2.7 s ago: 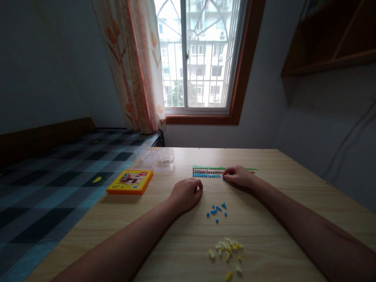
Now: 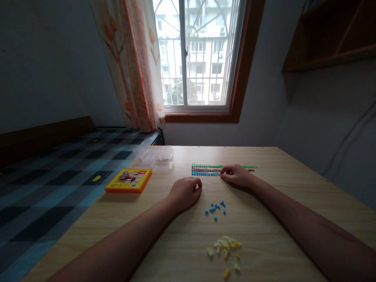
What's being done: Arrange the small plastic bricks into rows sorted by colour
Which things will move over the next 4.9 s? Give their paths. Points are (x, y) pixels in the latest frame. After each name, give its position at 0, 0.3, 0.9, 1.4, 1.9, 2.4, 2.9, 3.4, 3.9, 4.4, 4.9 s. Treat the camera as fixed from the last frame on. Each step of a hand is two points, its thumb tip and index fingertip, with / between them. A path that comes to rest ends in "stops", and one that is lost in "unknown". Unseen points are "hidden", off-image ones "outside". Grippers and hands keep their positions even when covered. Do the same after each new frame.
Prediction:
left hand: (200, 188)/(201, 190) (199, 188)/(200, 190) (199, 188)/(200, 190) (199, 188)/(200, 189) (199, 188)/(200, 190) (199, 188)/(200, 190) (199, 188)/(200, 189) (199, 188)/(200, 189) (199, 187)/(200, 189) (207, 203)/(199, 202) (206, 210)/(197, 205)
right hand: (223, 176)/(221, 177) (223, 174)/(222, 176) (223, 176)/(221, 177) (223, 173)/(221, 174) (223, 173)/(222, 175) (223, 174)/(222, 176) (223, 171)/(223, 174) (224, 184)/(224, 184) (223, 198)/(223, 197) (223, 195)/(221, 198) (222, 197)/(217, 202)

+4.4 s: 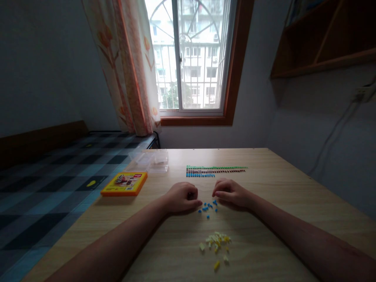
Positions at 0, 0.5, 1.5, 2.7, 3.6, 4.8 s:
small blue brick: (209, 204) (209, 205) (209, 195) (208, 195) (217, 184) (217, 182)
left hand: (200, 203)/(193, 203) (200, 209)/(191, 206) (199, 200)/(199, 198) stops
right hand: (215, 195)/(213, 198) (214, 197)/(210, 201) (216, 189)/(211, 195) (214, 190)/(208, 194) (219, 184)/(216, 186) (220, 182)/(216, 183)

